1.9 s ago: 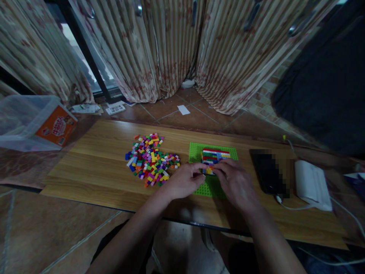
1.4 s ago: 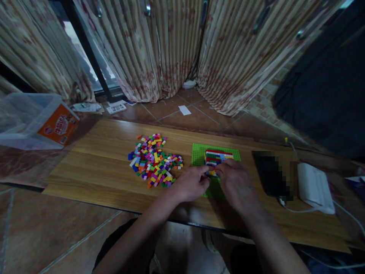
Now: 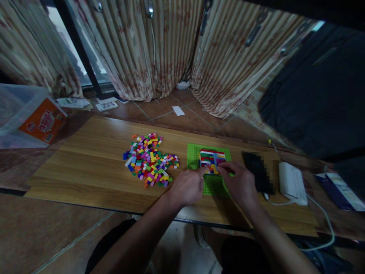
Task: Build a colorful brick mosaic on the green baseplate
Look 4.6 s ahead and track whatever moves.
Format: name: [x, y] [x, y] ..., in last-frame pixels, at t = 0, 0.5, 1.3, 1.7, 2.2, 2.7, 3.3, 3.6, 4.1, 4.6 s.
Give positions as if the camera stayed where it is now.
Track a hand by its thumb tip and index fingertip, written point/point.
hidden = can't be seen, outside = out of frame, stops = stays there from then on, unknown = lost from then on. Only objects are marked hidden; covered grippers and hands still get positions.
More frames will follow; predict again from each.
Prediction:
small pink brick: hidden [197, 169] [205, 165] [205, 167] [203, 164] hidden hidden hidden hidden hidden
left hand: [202, 180]/[209, 170] [196, 170]/[201, 169] [201, 166]/[205, 165] [203, 169]/[208, 168] [202, 170]/[206, 161] [202, 171]/[206, 161] [202, 171]/[205, 159] [199, 169]/[203, 158] [176, 167]/[179, 165] [187, 165]/[187, 168]
right hand: [218, 167]/[218, 169] [212, 166]/[215, 169] [225, 160]/[222, 164] [224, 159]/[221, 162] [218, 163]/[218, 160] [211, 167]/[214, 158] [210, 166]/[215, 158] [212, 165]/[218, 156] [220, 162]/[218, 159] [222, 161]/[220, 159]

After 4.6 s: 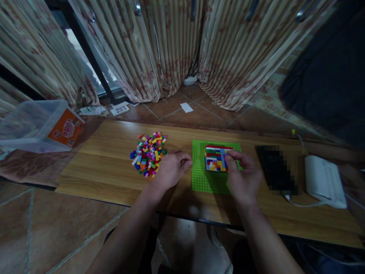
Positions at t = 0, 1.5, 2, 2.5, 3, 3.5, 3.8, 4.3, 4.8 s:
small white brick: hidden [181, 154] [181, 154] [181, 154] [181, 154] [181, 154] [182, 157] [206, 158] [211, 163]
left hand: [190, 162]/[192, 165] [207, 166]/[210, 167] [205, 167]/[210, 167] [207, 167]/[210, 167] [173, 154]/[177, 150] [181, 157]/[183, 159] [181, 158]/[183, 159] [205, 159]/[207, 157] [212, 167]/[213, 163]
right hand: [229, 157]/[227, 155] [214, 162]/[215, 157] [214, 163]/[214, 157] [213, 163]/[216, 156] [219, 159]/[219, 156] [219, 160]/[218, 158] [219, 160]/[218, 158] [223, 159]/[221, 156] [215, 166]/[210, 166]

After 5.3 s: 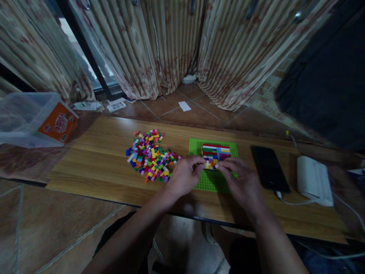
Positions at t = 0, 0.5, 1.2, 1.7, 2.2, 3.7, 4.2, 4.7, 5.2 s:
left hand: [202, 166]/[208, 166] [204, 176]/[214, 171] [204, 176]/[212, 170] [205, 176]/[213, 170] [201, 165]/[209, 163] [202, 175]/[213, 171] [203, 175]/[213, 171] [204, 177]/[212, 171] [178, 157]/[180, 154]
right hand: [221, 167]/[216, 166] [215, 167]/[213, 168] [217, 164]/[215, 166] [217, 164]/[214, 167] [217, 162]/[215, 165] [213, 166]/[211, 166] [214, 163]/[212, 164] [213, 163]/[211, 165] [217, 161]/[215, 163]

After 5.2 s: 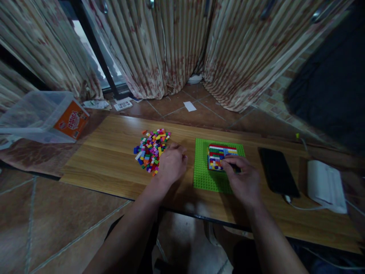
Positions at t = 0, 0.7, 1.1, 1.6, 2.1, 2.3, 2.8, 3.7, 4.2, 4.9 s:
left hand: [184, 156]/[186, 153] [184, 157]/[186, 159] [190, 159]/[194, 160] [211, 170]/[215, 172] [213, 168]/[217, 169] [211, 167]/[215, 167] [210, 167]/[215, 166] [174, 152]/[181, 149] [172, 160]/[182, 159] [173, 156]/[181, 155]

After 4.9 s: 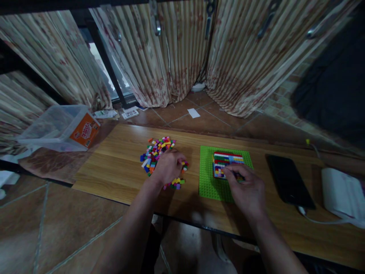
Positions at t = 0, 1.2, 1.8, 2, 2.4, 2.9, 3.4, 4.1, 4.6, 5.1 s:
small yellow brick: hidden [219, 170] [234, 166] [237, 165] [236, 165] [236, 165] [237, 165] [221, 170] [222, 170] [224, 170]
left hand: [179, 164]/[187, 163] [216, 174]/[222, 157] [215, 170]/[224, 165] [214, 171]/[221, 172] [217, 173]/[221, 178] [215, 174]/[220, 175] [216, 174]/[221, 174] [214, 176]/[219, 169] [212, 177]/[218, 167] [216, 176]/[219, 166]
right hand: [225, 169]/[225, 172] [220, 173]/[217, 173] [236, 167]/[232, 167] [237, 166]/[235, 167] [236, 167]/[233, 167] [237, 167]/[234, 168] [237, 167]/[234, 169] [224, 173]/[219, 173] [220, 173]/[215, 175] [227, 170]/[224, 171]

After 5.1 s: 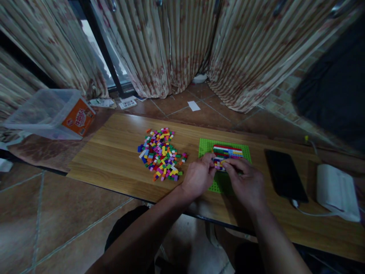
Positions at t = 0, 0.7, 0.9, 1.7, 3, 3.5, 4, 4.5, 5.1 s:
small yellow brick: [222, 163] [224, 162] [224, 162] [188, 171] [185, 163] hidden hidden hidden hidden
left hand: [214, 169]/[217, 159] [215, 164]/[216, 158] [216, 164]/[217, 158] [168, 135]/[168, 132] [166, 145]/[169, 143] [209, 156]/[208, 142] [213, 155]/[209, 139] [214, 157]/[211, 141] [215, 161]/[210, 141]
right hand: [225, 163]/[222, 164] [226, 163]/[222, 163] [225, 163]/[223, 163] [190, 173]/[187, 174] [186, 166]/[184, 164] [225, 145]/[222, 143] [218, 146]/[213, 144] [217, 144]/[214, 145] [216, 146]/[215, 148]

